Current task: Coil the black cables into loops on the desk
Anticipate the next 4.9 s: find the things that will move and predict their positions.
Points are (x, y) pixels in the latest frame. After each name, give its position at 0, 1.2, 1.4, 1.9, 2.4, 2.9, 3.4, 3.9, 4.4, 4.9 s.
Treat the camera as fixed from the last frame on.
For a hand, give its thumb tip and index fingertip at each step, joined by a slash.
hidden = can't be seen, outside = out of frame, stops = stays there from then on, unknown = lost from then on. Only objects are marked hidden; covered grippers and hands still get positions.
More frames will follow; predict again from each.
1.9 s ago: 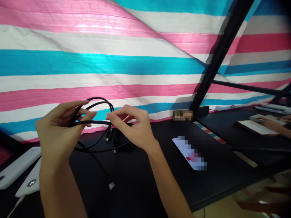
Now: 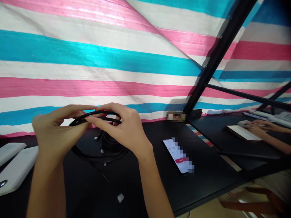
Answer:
black HDMI cable: (98, 130) (100, 125) (94, 126) (102, 129) (91, 121) (91, 114) (68, 128) (77, 130) (87, 133) (101, 137)
left hand: (89, 115)/(90, 107) (97, 111)/(100, 106) (93, 111)/(96, 108) (96, 116)/(96, 111) (64, 100)/(73, 96) (85, 99)/(108, 101) (69, 128)/(89, 100) (72, 131)/(80, 127) (63, 109)/(73, 107) (60, 102)/(70, 114)
right hand: (90, 121)/(94, 112) (100, 119)/(100, 109) (101, 110)/(95, 117) (105, 110)/(110, 124) (131, 95)/(128, 109) (100, 105)/(104, 122) (120, 102)/(118, 98) (110, 113)/(104, 108) (129, 101)/(122, 96) (153, 96)/(151, 90)

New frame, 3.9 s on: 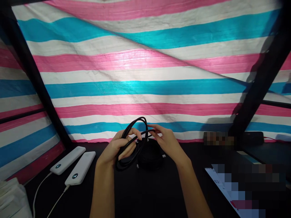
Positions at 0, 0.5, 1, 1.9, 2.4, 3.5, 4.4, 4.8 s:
black HDMI cable: (133, 142) (139, 145) (148, 150) (145, 129) (147, 134) (150, 143) (147, 140) (149, 135)
left hand: (136, 142)/(140, 140) (127, 126)/(131, 125) (124, 121)/(125, 130) (133, 121)/(136, 132) (145, 125)/(147, 128) (126, 120)/(131, 127) (105, 116)/(109, 115) (147, 132)/(146, 122)
right hand: (152, 130)/(146, 126) (170, 121)/(163, 117) (192, 118)/(189, 112) (160, 129)/(157, 126) (152, 125)/(150, 125) (178, 118)/(172, 121) (184, 115)/(177, 121) (167, 120)/(166, 119)

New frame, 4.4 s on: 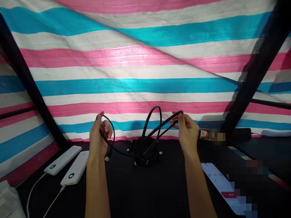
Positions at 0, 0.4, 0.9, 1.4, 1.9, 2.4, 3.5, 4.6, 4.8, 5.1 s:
black HDMI cable: (145, 138) (146, 133) (136, 134) (139, 141) (144, 141) (150, 137) (141, 134) (149, 141) (146, 140) (147, 147)
left hand: (102, 115)/(106, 114) (145, 130)/(143, 120) (137, 121)/(129, 113) (146, 127)/(143, 117) (145, 130)/(145, 118) (144, 135)/(146, 126) (137, 131)/(135, 121) (91, 121)/(97, 119) (71, 127)/(79, 122) (98, 118)/(96, 113)
right hand: (181, 113)/(174, 119) (165, 118)/(163, 117) (166, 127)/(158, 118) (146, 129)/(143, 126) (148, 135)/(149, 128) (170, 117)/(171, 117) (166, 119)/(165, 123) (198, 114)/(194, 116) (204, 114)/(200, 117) (194, 111)/(190, 114)

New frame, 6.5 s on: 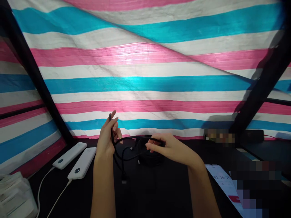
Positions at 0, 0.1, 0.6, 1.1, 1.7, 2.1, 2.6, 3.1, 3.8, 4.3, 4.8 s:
black HDMI cable: (130, 148) (128, 149) (144, 141) (157, 135) (149, 132) (142, 134) (151, 134) (154, 138) (153, 126) (147, 122) (154, 114)
left hand: (119, 118)/(117, 110) (119, 118)/(116, 111) (129, 124)/(131, 126) (128, 122)/(130, 124) (139, 125)/(144, 120) (153, 127)/(142, 115) (166, 135)/(158, 120) (134, 120)/(134, 115) (75, 120)/(82, 115) (98, 112)/(97, 106) (134, 120)/(122, 109)
right hand: (148, 144)/(149, 152) (148, 138)/(149, 149) (163, 126)/(162, 133) (175, 118)/(177, 118) (172, 117)/(171, 116) (166, 116)/(162, 123) (153, 125)/(154, 129) (183, 114)/(179, 110) (213, 121)/(207, 115) (195, 116)/(185, 116) (212, 113)/(201, 122)

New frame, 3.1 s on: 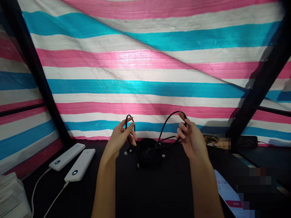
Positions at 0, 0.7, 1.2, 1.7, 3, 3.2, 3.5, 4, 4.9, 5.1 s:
black HDMI cable: (156, 140) (156, 128) (150, 124) (156, 117) (159, 124) (159, 122) (155, 117) (142, 126) (161, 133) (161, 134)
left hand: (137, 122)/(136, 118) (80, 120)/(86, 115) (104, 114)/(102, 107) (137, 122)/(124, 111) (148, 123)/(150, 123) (145, 122)/(144, 124) (141, 120)/(146, 120) (99, 118)/(113, 120) (120, 115)/(136, 117) (110, 117)/(125, 116)
right hand: (184, 118)/(179, 114) (212, 125)/(206, 120) (195, 120)/(185, 120) (211, 118)/(201, 126) (187, 121)/(166, 127) (170, 137)/(164, 137) (171, 125)/(168, 124) (187, 120)/(186, 118) (194, 119)/(201, 144) (204, 120)/(219, 144)

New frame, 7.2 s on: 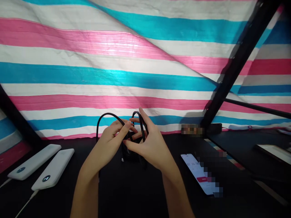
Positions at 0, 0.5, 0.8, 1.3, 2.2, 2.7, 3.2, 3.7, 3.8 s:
black HDMI cable: (130, 128) (135, 126) (134, 117) (119, 137) (137, 122) (134, 108) (128, 115) (134, 125) (133, 126)
left hand: (131, 123)/(135, 129) (126, 129)/(131, 135) (118, 127)/(111, 107) (110, 113)/(113, 124) (131, 127)/(130, 148) (122, 114)/(123, 120) (112, 111)/(110, 124) (121, 116)/(117, 128) (124, 118)/(118, 129)
right hand: (125, 140)/(138, 106) (140, 127)/(143, 106) (146, 123)/(145, 104) (112, 147)/(114, 122) (150, 120)/(149, 111) (142, 115)/(141, 110) (137, 119)/(151, 99) (144, 116)/(145, 105) (146, 115)/(146, 109)

